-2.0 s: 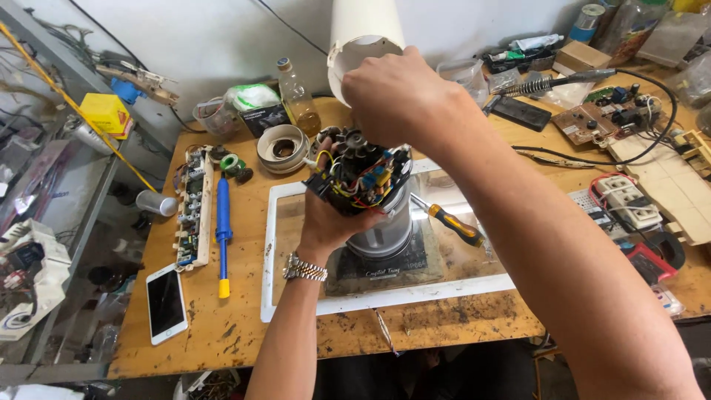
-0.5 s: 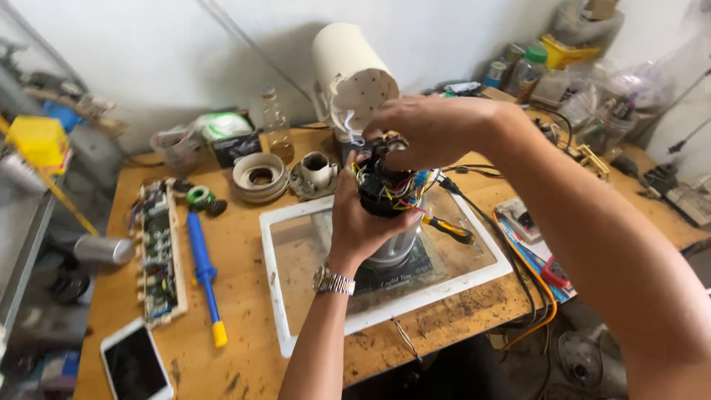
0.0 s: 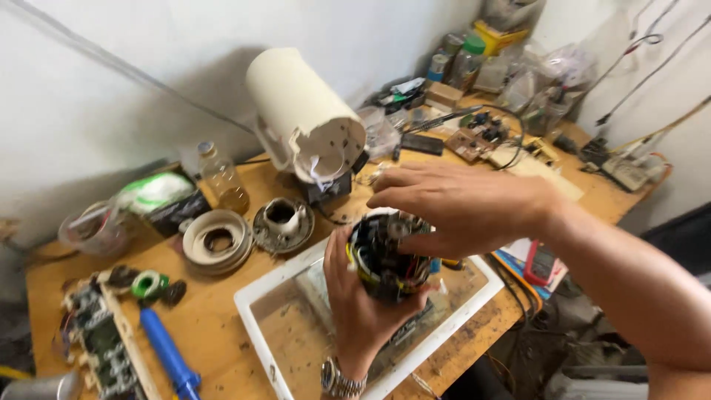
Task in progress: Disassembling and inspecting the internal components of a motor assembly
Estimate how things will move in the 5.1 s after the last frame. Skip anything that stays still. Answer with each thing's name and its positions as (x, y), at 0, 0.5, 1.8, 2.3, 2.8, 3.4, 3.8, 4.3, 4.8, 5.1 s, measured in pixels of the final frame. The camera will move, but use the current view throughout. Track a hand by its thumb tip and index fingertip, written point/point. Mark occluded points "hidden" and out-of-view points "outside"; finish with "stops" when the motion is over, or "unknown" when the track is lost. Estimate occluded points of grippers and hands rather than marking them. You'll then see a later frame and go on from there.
motor assembly with steel jar and wiring: (391, 256) (383, 241) (370, 238) (369, 239) (376, 240) (379, 239) (379, 240) (380, 230) (377, 238) (385, 242)
left hand: (431, 290)/(350, 234) (430, 287)/(344, 224) (396, 280)/(337, 226) (393, 282)/(337, 226) (414, 283)/(342, 227) (390, 264)/(343, 218) (396, 281)/(347, 235) (407, 268)/(345, 218) (418, 282)/(350, 225) (428, 283)/(352, 225)
right hand: (400, 245)/(371, 212) (371, 233)/(410, 211) (406, 250)/(394, 212) (387, 254)/(424, 223) (386, 234)/(416, 216) (405, 237)/(407, 225) (387, 243)/(417, 223) (371, 214)/(422, 209) (381, 234)/(400, 215) (381, 205)/(424, 214)

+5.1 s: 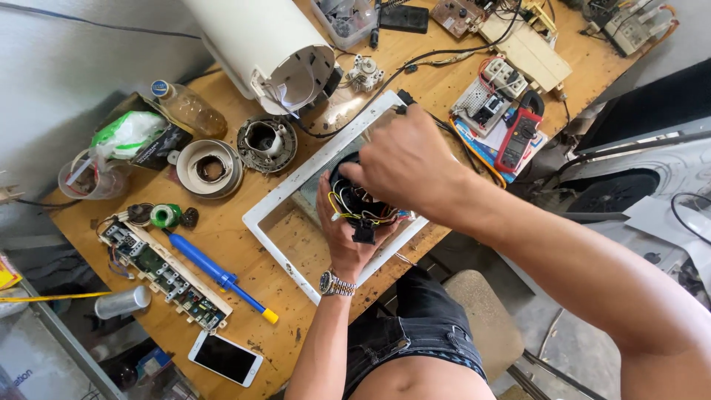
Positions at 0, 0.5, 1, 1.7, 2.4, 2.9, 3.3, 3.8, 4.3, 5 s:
motor assembly with steel jar and wiring: (360, 198) (361, 193) (357, 189) (361, 193) (364, 192) (366, 192) (365, 191) (365, 190) (366, 191) (359, 213)
left hand: (399, 218)/(330, 179) (396, 222)/(327, 181) (367, 225)/(321, 181) (382, 230)/(319, 184) (380, 228)/(322, 185) (380, 228)/(322, 186) (382, 225)/(323, 185) (382, 226)/(324, 184) (368, 218)/(323, 190) (425, 235)/(394, 236)
right hand: (353, 175)/(392, 177) (375, 196)/(363, 165) (358, 249)/(364, 231) (395, 253)/(403, 231) (405, 255)/(411, 232) (401, 255)/(405, 235) (399, 254)/(402, 235) (399, 255)/(402, 234) (430, 192)/(433, 160) (394, 188)/(344, 149)

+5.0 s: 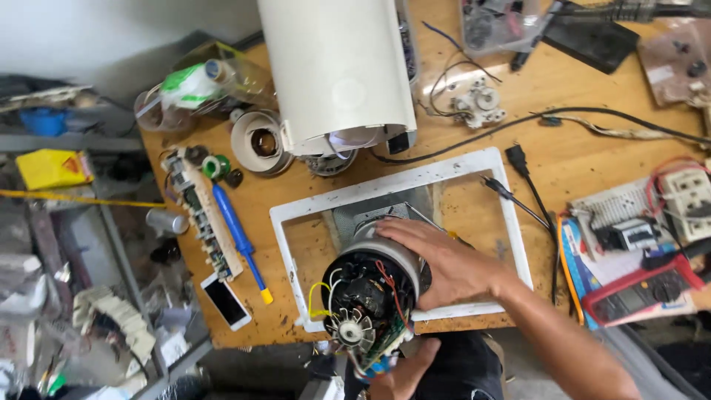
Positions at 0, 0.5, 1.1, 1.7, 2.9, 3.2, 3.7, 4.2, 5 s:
motor assembly with steel jar and wiring: (370, 291) (346, 292) (332, 326) (314, 388) outside outside outside outside outside
left hand: (434, 343)/(406, 314) (358, 338)/(343, 301) (343, 386)/(299, 284) outside/(280, 321) outside/(296, 363) outside/(305, 355) outside/(316, 354) outside/(321, 359) outside/(332, 363)
right hand: (408, 314)/(379, 230) (352, 349)/(393, 297) outside/(389, 375) outside outside outside outside outside outside

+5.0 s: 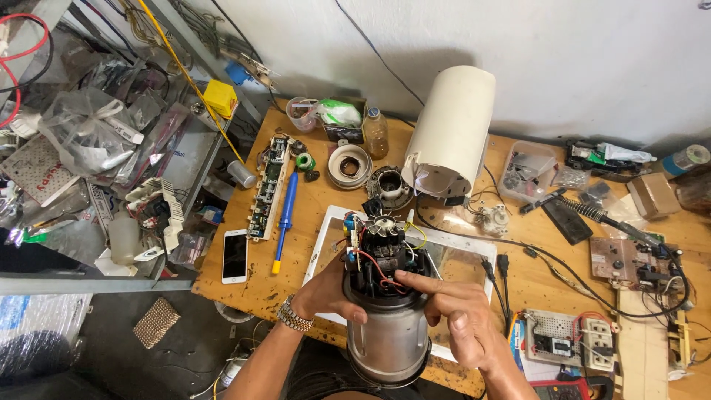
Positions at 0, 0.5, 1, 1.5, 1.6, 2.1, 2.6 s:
motor assembly with steel jar and wiring: (386, 291) (386, 289) (404, 269) (392, 263) (394, 257) (392, 263) (397, 269)
left hand: (368, 319)/(387, 267) (371, 320)/(380, 249) (397, 306)/(388, 235) (387, 291)/(378, 228) (393, 289)/(382, 230) (378, 292)/(379, 242) (377, 300)/(370, 252)
right hand: (459, 316)/(439, 331) (476, 323)/(447, 330) (435, 293)/(431, 264) (439, 274)/(429, 246) (444, 272)/(430, 244) (425, 327)/(431, 308) (378, 354)/(374, 343)

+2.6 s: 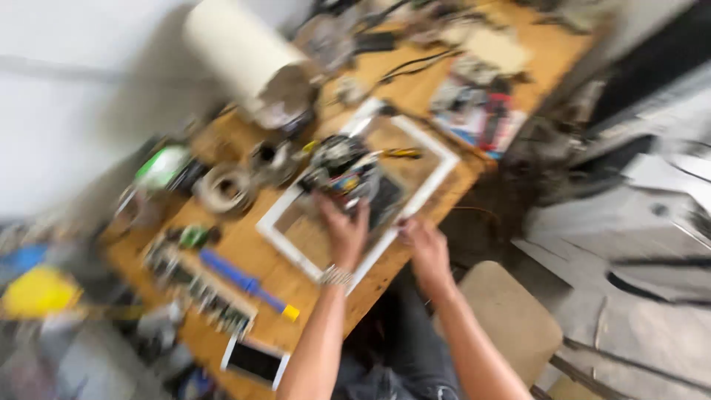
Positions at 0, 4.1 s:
right hand: (410, 222)/(400, 225) outside

